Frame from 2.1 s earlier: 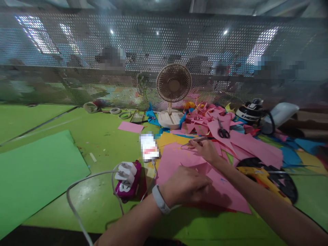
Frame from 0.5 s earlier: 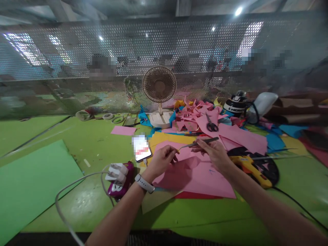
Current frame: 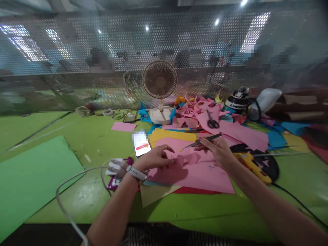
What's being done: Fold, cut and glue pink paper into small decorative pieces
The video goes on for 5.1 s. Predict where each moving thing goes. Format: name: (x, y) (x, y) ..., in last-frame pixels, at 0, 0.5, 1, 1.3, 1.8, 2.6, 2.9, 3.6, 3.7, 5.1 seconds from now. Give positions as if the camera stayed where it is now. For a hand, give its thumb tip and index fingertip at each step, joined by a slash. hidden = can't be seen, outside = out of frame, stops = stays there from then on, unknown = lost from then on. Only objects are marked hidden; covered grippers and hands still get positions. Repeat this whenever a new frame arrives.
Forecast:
metal tweezers: (202, 141) (197, 149) (196, 150) (196, 150) (197, 149) (193, 148) (195, 145) (198, 142) (200, 139) (195, 143)
yellow hot glue gun: (250, 163) (250, 163) (250, 163) (250, 163) (250, 163) (250, 163) (250, 163) (250, 163) (250, 163) (257, 157)
folded pink paper piece: (189, 160) (183, 164) (183, 165) (182, 165) (183, 164) (184, 162) (184, 159) (188, 160) stops
left hand: (176, 162)/(175, 155) (176, 168)/(173, 166) (178, 170)/(174, 168) (178, 171)/(175, 168) (179, 168)/(177, 169) (179, 163)/(176, 165) (181, 157)/(176, 164) (182, 164)/(175, 158) (181, 165)/(174, 160) (178, 162)/(177, 156)
right hand: (200, 139)/(198, 141) (195, 147)/(192, 150) (194, 148)/(192, 151) (194, 148)/(192, 151) (194, 148)/(192, 151) (189, 155)/(185, 148) (190, 153)/(187, 146) (193, 148)/(190, 142) (198, 145)/(191, 140) (260, 162)/(256, 159)

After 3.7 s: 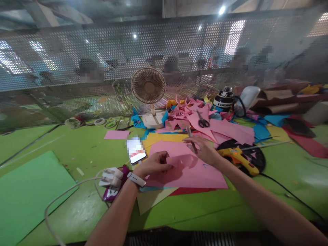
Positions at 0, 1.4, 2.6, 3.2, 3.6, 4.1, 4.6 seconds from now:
metal tweezers: (192, 140) (187, 146) stops
yellow hot glue gun: (238, 158) (245, 152) (196, 158) stops
folded pink paper piece: (181, 162) (182, 161) (167, 161) stops
left hand: (175, 168)/(168, 163) (172, 165)/(171, 159) (168, 153)/(165, 160) stops
right hand: (190, 146)/(184, 141) (247, 156)/(244, 153) (193, 169)/(193, 169) (193, 170)/(194, 170) (192, 169)/(192, 168) (191, 169)/(189, 167) (191, 170)/(189, 168)

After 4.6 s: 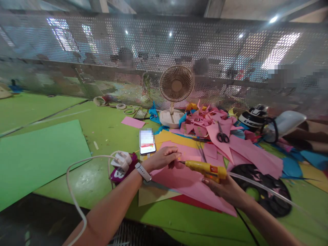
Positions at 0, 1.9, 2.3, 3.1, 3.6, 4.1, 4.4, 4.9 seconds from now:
metal tweezers: (201, 152) (201, 152) (201, 152) (209, 144) (206, 145) (208, 149) (201, 151) (201, 154)
yellow hot glue gun: (210, 171) (255, 179) (260, 184) stops
folded pink paper piece: (179, 163) (182, 176) (184, 177) (185, 171) stops
left hand: (183, 155)/(177, 162) (180, 167)/(174, 173) (178, 185)/(177, 173) (173, 179)/(174, 174) stops
right hand: (202, 179)/(198, 176) (251, 179)/(252, 179) unknown

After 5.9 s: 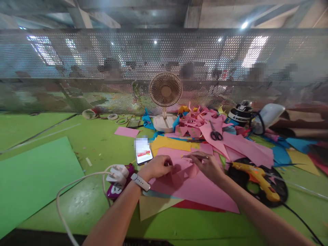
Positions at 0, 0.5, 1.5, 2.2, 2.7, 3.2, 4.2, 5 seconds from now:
left hand: (176, 167)/(172, 168) (175, 166)/(173, 166) (175, 166)/(173, 166) (176, 166)/(173, 167) (175, 167)/(174, 167) (175, 167)/(174, 167) (175, 167)/(174, 167) (178, 159)/(178, 162)
right hand: (191, 157)/(187, 157) (192, 155)/(188, 157) (193, 154)/(188, 156) (193, 155)/(189, 157) (192, 154)/(188, 156) (194, 153)/(189, 155) (192, 156)/(189, 159) (197, 150)/(192, 151)

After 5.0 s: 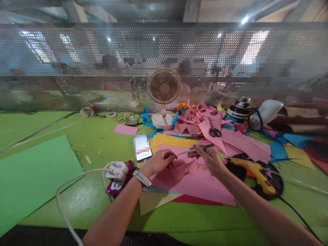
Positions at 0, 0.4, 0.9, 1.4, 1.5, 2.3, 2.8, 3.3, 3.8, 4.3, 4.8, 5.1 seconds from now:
metal tweezers: (197, 149) (196, 153) (197, 150) (204, 157) (202, 156) (202, 156) (202, 156) (202, 156) (202, 156) (209, 149) (205, 154) (210, 160)
tiny yellow paper piece: hidden hidden hidden hidden hidden hidden hidden hidden hidden (177, 148) (181, 152) (187, 159)
left hand: (176, 156)/(177, 159) (177, 154)/(175, 159) (176, 155)/(176, 159) (177, 153)/(176, 158) (179, 154)/(178, 159) (181, 157)/(181, 160) (180, 156)/(179, 160) (181, 157)/(181, 162) (180, 158)/(181, 162) (175, 148)/(177, 148) (181, 152)/(184, 152) (186, 158)/(189, 160)
right hand: (196, 146)/(190, 148) (195, 146)/(190, 149) (196, 145)/(191, 149) (205, 149)/(195, 145) (208, 149)/(197, 144) (259, 175)/(268, 181) (252, 169)/(256, 171) (192, 162)/(189, 164) (202, 159)/(206, 160) (211, 151)/(206, 148) (208, 159)/(201, 152) (203, 162)/(200, 158)

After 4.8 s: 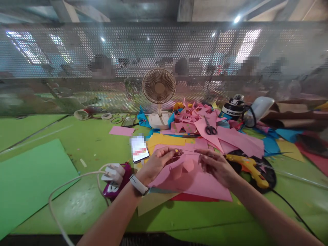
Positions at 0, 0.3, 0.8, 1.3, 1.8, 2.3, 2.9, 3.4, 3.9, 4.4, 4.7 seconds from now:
metal tweezers: (197, 152) (202, 158) (208, 151) (207, 153) (210, 152) (205, 157) (203, 157) (204, 156) stops
folded pink paper piece: (182, 169) (182, 169) (182, 169) (182, 169) (182, 169) (183, 166) (185, 157) (186, 156) stops
tiny yellow paper piece: (177, 151) (183, 158) (182, 156) (182, 158) (186, 156) (182, 165) (180, 164) (181, 163) (182, 163) (181, 162) hidden
left hand: (176, 151)/(180, 151) (182, 157)/(185, 158) (182, 157)/(184, 160) (182, 158)/(185, 161) (180, 162)/(179, 157) (179, 173)/(173, 169) (183, 169)/(177, 167) (184, 168)/(177, 165) (184, 168)/(178, 164) (183, 164)/(180, 165) (184, 163)/(180, 164)
right hand: (203, 157)/(197, 151) (199, 161)/(196, 156) (210, 148)/(208, 146) (209, 149)/(208, 147) (211, 148)/(210, 146) (208, 152)/(207, 150) (206, 153)/(206, 151) (207, 153)/(207, 150) stops

